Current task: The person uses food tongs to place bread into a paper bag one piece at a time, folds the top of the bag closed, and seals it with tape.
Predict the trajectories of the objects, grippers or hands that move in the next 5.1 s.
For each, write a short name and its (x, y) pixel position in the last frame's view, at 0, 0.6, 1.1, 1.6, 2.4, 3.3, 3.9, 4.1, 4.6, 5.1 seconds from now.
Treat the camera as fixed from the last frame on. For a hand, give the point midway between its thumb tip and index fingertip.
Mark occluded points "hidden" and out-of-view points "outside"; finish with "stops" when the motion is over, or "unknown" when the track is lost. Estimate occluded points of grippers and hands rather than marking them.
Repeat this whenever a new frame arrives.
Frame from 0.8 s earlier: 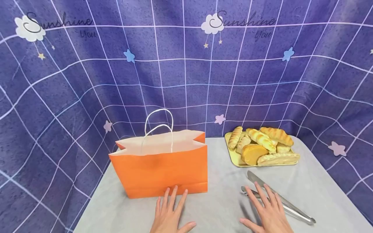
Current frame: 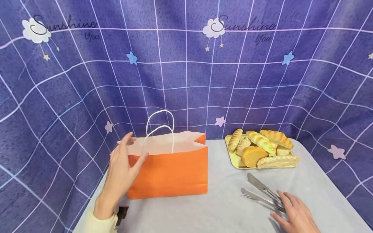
metal food tongs: (273, 201) (273, 200) (277, 197) (290, 157) (273, 150) (266, 145) (259, 137) (250, 132) (212, 132) (202, 140)
round orange-topped bread: (254, 156) (254, 156) (254, 156) (254, 156) (254, 156) (245, 148) (226, 135) (216, 128) (181, 132) (173, 140)
left hand: (136, 145) (145, 162) (142, 167) (141, 169) (139, 173) (138, 175) (140, 176) stops
right hand: (269, 204) (269, 201) (271, 197) (279, 157) (266, 152) (263, 148) (252, 137) (247, 133) (210, 136) (203, 143)

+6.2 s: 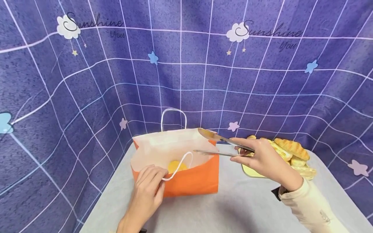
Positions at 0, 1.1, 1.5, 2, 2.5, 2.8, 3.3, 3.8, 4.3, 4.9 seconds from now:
metal food tongs: (228, 148) (289, 154) (302, 162) (315, 170) (322, 175) (322, 175) (318, 172) (316, 170) (317, 173) (316, 174)
long pale bread: (303, 173) (303, 173) (303, 173) (303, 173) (303, 173) (303, 173) (303, 173) (303, 173) (288, 166) (285, 168)
right hand: (227, 151) (290, 160) (305, 169) (315, 176) (323, 178) (323, 178) (318, 174) (314, 172) (314, 174) (314, 178)

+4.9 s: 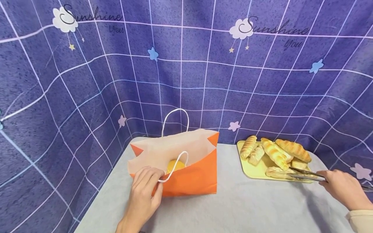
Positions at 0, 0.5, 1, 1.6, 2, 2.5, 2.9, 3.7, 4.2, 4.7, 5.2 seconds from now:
metal food tongs: (318, 177) (319, 176) (318, 173) (314, 169) (310, 162) (297, 155) (285, 150) (275, 145) (274, 143) (268, 143) (255, 142)
long pale bread: (289, 174) (290, 173) (287, 168) (282, 163) (275, 154) (259, 146) (242, 138) (232, 132) (231, 129) (228, 127) (215, 127)
right hand: (315, 181) (319, 181) (315, 175) (316, 171) (311, 164) (297, 157) (280, 151) (271, 148) (271, 148) (266, 149) (251, 148)

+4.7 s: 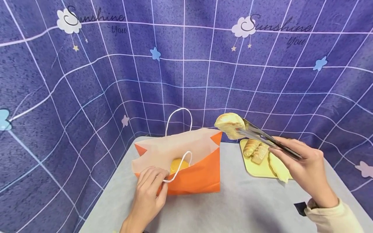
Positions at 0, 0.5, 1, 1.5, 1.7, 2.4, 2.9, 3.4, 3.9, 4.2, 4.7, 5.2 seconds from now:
metal food tongs: (272, 141) (258, 140) (235, 140) (228, 141) (228, 142) (235, 142) (241, 143) (263, 145) (294, 159) (308, 170) (311, 178) (308, 180)
long pale bread: (231, 126) (218, 126) (192, 131) (187, 132) (188, 133) hidden hidden hidden hidden hidden hidden hidden
right hand: (269, 147) (254, 146) (232, 146) (227, 146) (226, 146) (234, 148) (240, 150) (261, 152) (292, 164) (306, 176) (310, 183) (308, 185)

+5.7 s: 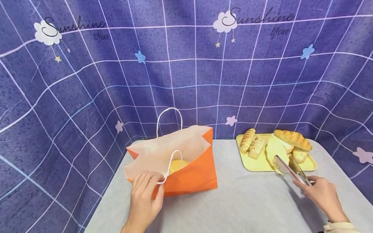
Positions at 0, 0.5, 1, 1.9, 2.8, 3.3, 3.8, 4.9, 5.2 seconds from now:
metal food tongs: (295, 173) (292, 171) (293, 171) (301, 172) (287, 161) (272, 155) (253, 150) (225, 143) (217, 143)
yellow croissant: (276, 154) (276, 154) (274, 154) (281, 153) (260, 133) (240, 127) (216, 124) (184, 119) (177, 120)
right hand: (296, 179) (290, 181) (291, 178) (300, 179) (285, 166) (271, 164) (252, 160) (225, 154) (218, 152)

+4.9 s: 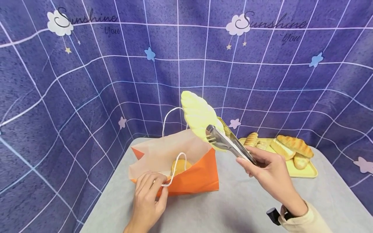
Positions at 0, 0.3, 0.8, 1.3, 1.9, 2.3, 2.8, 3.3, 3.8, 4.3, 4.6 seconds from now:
metal food tongs: (234, 145) (226, 145) (217, 144) (211, 144) (207, 147) (208, 148) (209, 149) (209, 146) (214, 147) (227, 147) (239, 149)
yellow croissant: (200, 118) (193, 119) (184, 121) (178, 122) (173, 127) (176, 128) (178, 130) (171, 163) stops
right hand: (234, 156) (227, 154) (218, 152) (211, 152) (206, 154) (207, 155) (208, 156) (208, 155) (214, 155) (227, 155) (237, 156)

